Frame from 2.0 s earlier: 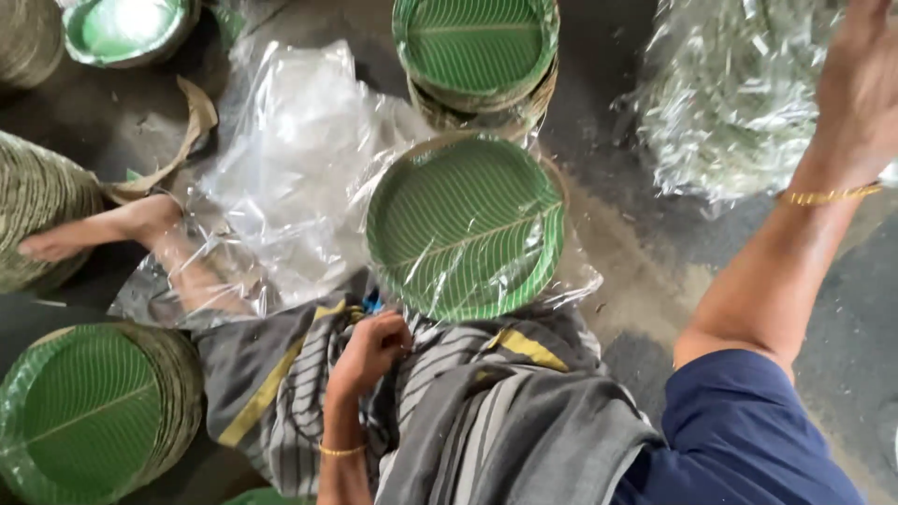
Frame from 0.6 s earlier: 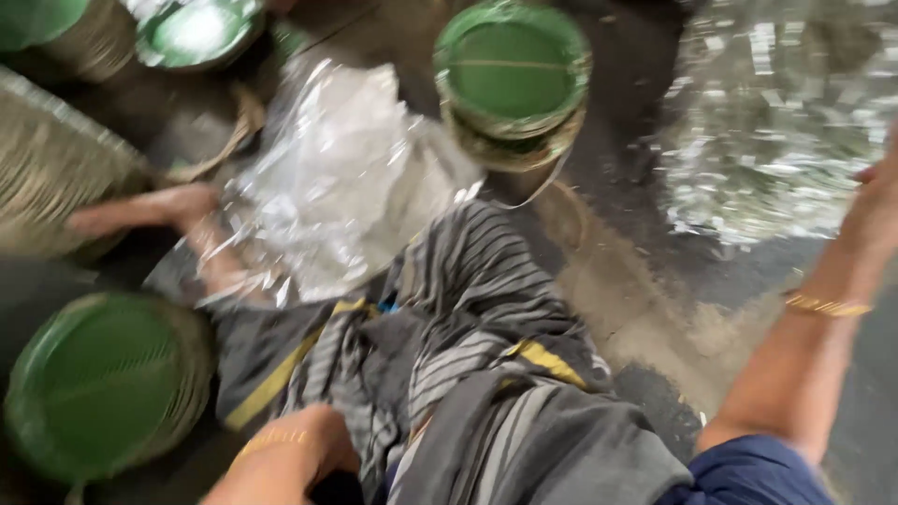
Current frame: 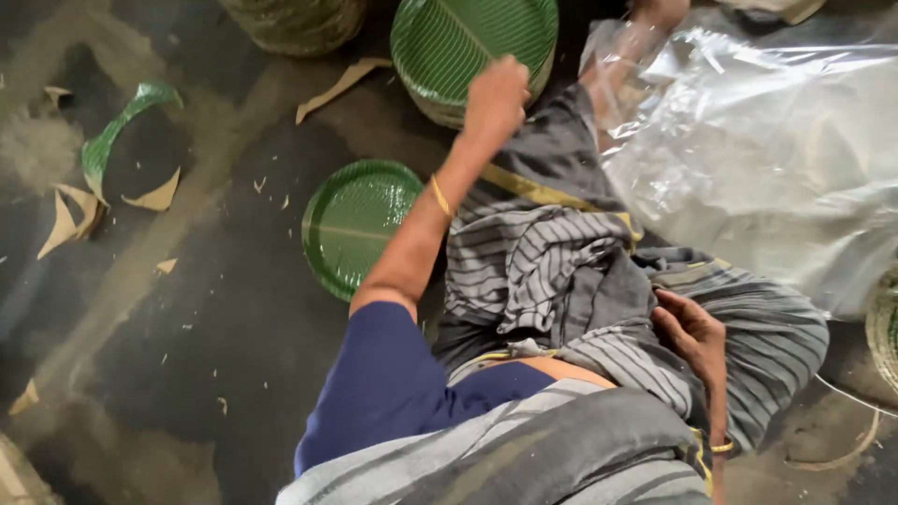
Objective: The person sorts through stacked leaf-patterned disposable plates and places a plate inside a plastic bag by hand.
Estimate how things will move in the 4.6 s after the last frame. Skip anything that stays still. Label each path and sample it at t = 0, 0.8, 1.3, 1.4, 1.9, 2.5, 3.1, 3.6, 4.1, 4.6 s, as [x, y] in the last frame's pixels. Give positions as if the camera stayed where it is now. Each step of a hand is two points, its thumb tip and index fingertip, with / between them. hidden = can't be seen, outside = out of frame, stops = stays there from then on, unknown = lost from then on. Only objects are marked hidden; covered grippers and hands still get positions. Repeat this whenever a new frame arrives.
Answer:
stack of green leaf-patterned plates: [470, 39] [648, 105] [719, 215] [692, 216] [644, 251] [637, 242] [705, 268] [717, 260] [712, 257] [736, 276]
glossy green leaf-patterned plate: [365, 227] [365, 227] [365, 227] [365, 227] [365, 227] [382, 200] [725, 262] [731, 258] hidden hidden
left hand: [526, 97]/[521, 92] [629, 162]/[645, 147] [708, 278]/[736, 253] [705, 275]/[729, 246] [489, 233]/[490, 201] [408, 225]/[407, 207] [555, 166]/[553, 155] [471, 104]/[472, 104] [643, 281]/[643, 262] [458, 96]/[461, 96]
right hand: [657, 312]/[658, 293] [774, 295]/[774, 225] [707, 269]/[790, 207] [732, 279]/[801, 233] [751, 303]/[767, 260] [696, 322]/[719, 266] [752, 357]/[800, 311] [769, 353]/[766, 327] [881, 369]/[792, 368] [799, 374]/[810, 367]

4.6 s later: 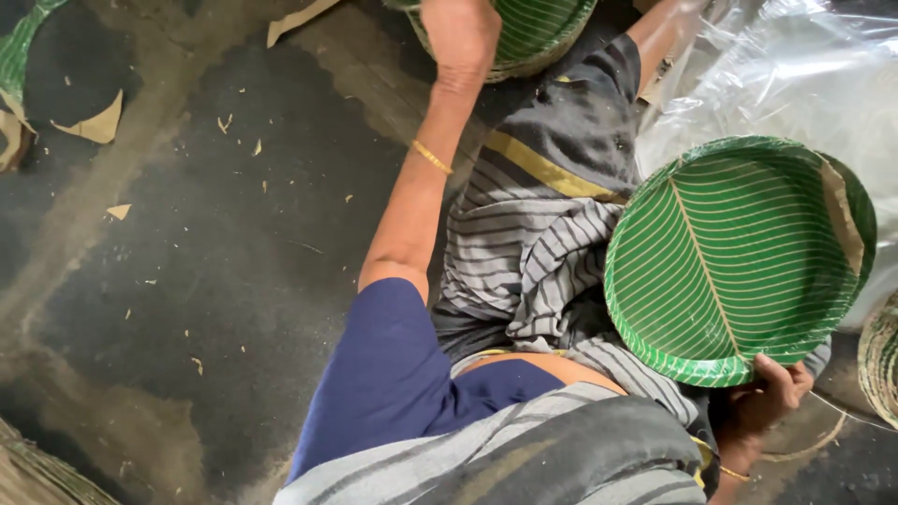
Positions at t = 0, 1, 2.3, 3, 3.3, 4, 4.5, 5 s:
stack of green leaf-patterned plates: [739, 261] [726, 280] [742, 247] [741, 248] [746, 245] [738, 242] [743, 254] [741, 241]
left hand: [484, 3]/[487, 4] [480, 25]/[482, 7] [696, 292]/[701, 284] [606, 214]/[628, 196] [717, 306]/[734, 272] [686, 289]/[700, 254] [693, 300]/[715, 278] [693, 352]/[721, 293]
right hand: [763, 360]/[775, 355] [719, 404]/[740, 381] [742, 296]/[764, 277] [680, 313]/[758, 279] [671, 322]/[751, 285] [663, 324]/[742, 285] [697, 327]/[746, 297] [694, 315]/[733, 287]

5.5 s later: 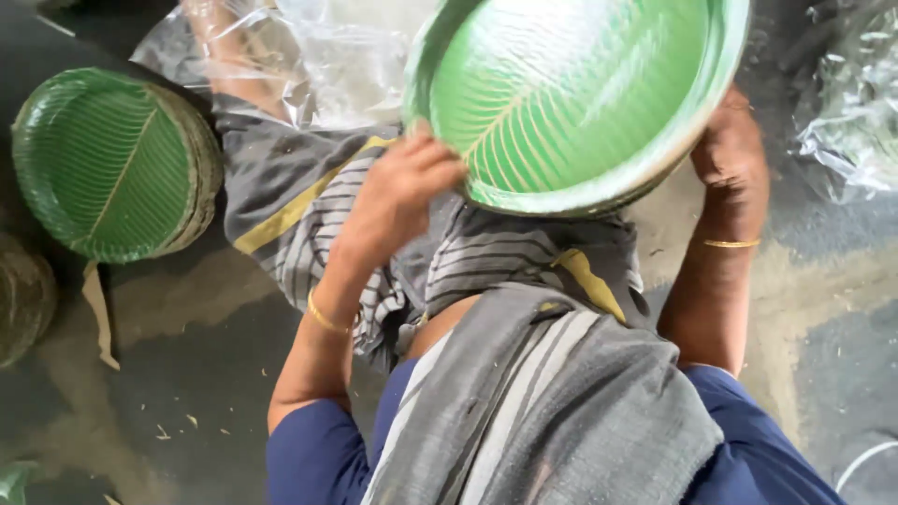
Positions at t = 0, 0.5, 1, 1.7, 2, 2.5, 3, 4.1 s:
stack of green leaf-patterned plates: [578, 84] [580, 86] [584, 82] [566, 92] [562, 90] [565, 98] [563, 102] [547, 114]
clear plastic bag: [316, 59] [316, 59] [316, 59] outside [371, 15] [367, 50] [368, 75] [290, 118]
left hand: [433, 185]/[457, 159] [489, 97]/[485, 83] [500, 107]/[485, 87] [357, 34]/[359, 33] [374, 80]/[352, 58] [391, 105]/[384, 95] [390, 105]/[393, 102] [511, 178]/[491, 164]
right hand: [701, 96]/[687, 52] [638, 128]/[665, 72] [500, 113]/[543, 31] [485, 123]/[514, 55] [479, 123]/[505, 54] [480, 126]/[507, 57] [479, 124]/[512, 56] [523, 126]/[528, 129]

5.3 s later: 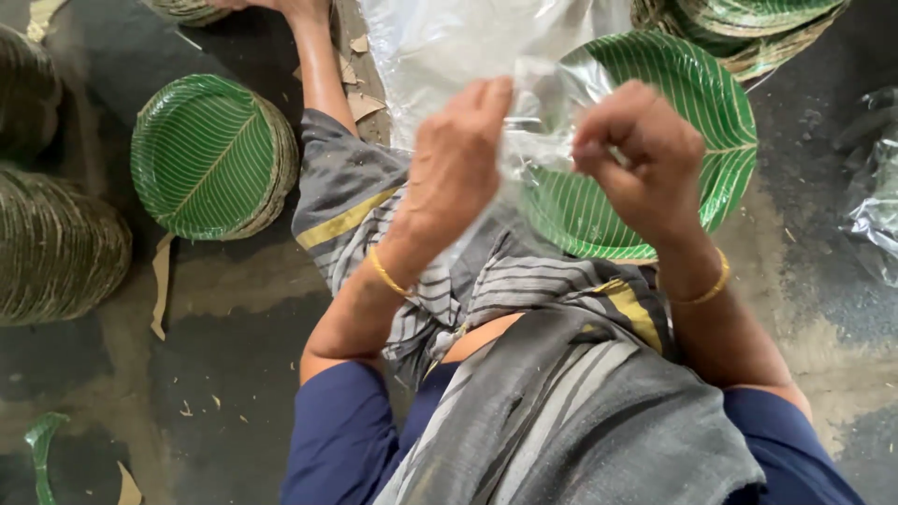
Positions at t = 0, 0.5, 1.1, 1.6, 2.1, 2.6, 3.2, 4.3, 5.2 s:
stack of green leaf-patterned plates: [638, 147] [638, 147] [638, 147] [630, 128] [622, 148] [622, 148] [671, 110] hidden hidden
clear plastic bag: [526, 126] [561, 90] [613, 1] [615, 10] [619, 22] [624, 141] [668, 123] hidden hidden
small stack of green leaf-patterned plates: hidden hidden hidden hidden hidden hidden hidden [209, 139] [238, 161]
left hand: [487, 127]/[511, 94] [462, 124]/[469, 116] [497, 9]/outside [505, 83]/[508, 73] [530, 91]/[505, 88] [523, 237]/[512, 229] [504, 147]/[494, 147] [479, 170]/[471, 168] [296, 166]/[286, 162]
right hand: [574, 149]/[585, 125] [721, 70]/[711, 66] [727, 42]/[745, 2] [731, 86]/[730, 66] [732, 87]/[713, 27] [740, 189]/[744, 184] [777, 200]/[806, 179] unknown

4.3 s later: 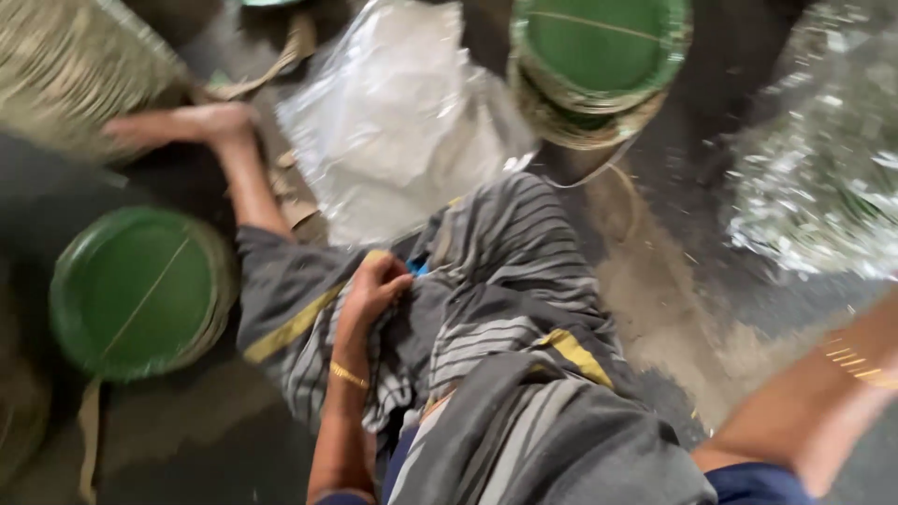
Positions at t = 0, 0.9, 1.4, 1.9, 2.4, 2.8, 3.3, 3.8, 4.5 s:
small stack of green leaf-patterned plates: [133, 292] [164, 303] [212, 283] [367, 270] [387, 272] [393, 256] [545, 232] [588, 206] [542, 204]
left hand: [408, 275]/[400, 275] [228, 296]/[216, 294] [283, 306]/[277, 298] [432, 278]/[438, 261] [440, 299]/[442, 263] [422, 289]/[427, 265] [449, 241]/[461, 237] [573, 83]/[584, 75] [547, 262]/[549, 258]

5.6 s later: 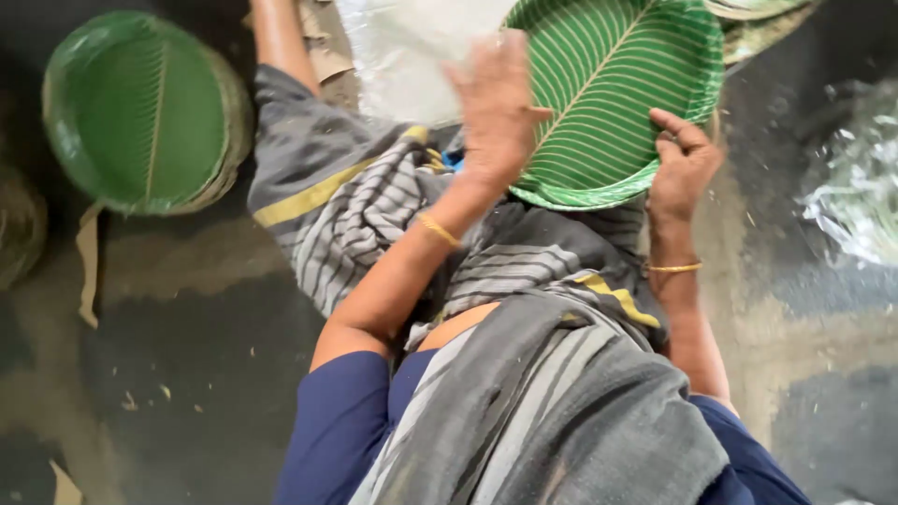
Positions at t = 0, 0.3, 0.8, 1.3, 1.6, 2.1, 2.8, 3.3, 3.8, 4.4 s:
small stack of green leaf-patterned plates: [610, 95] [599, 114] [569, 99] [588, 97] [596, 98] [607, 101] [556, 121] [546, 128] [543, 122] [542, 115]
green leaf-patterned plate: hidden hidden hidden hidden hidden hidden [166, 155] [168, 158] [167, 171] [164, 179]
left hand: [545, 113]/[513, 38] [646, 190]/[650, 108] [642, 168]/[637, 93] [644, 175]/[646, 93] [638, 172]/[633, 90] [497, 74]/[490, 53] [313, 100]/[295, 93] [178, 162]/[178, 164] [178, 159]/[181, 150] [157, 169]/[155, 166]
right hand: [654, 142]/[652, 115] [677, 153]/[684, 128] [659, 145]/[679, 107] [649, 124]/[665, 112] [671, 130]/[684, 114] [670, 153]/[692, 108] [623, 195]/[619, 154] [608, 199]/[605, 164] [617, 189]/[613, 155] [621, 188]/[618, 158]

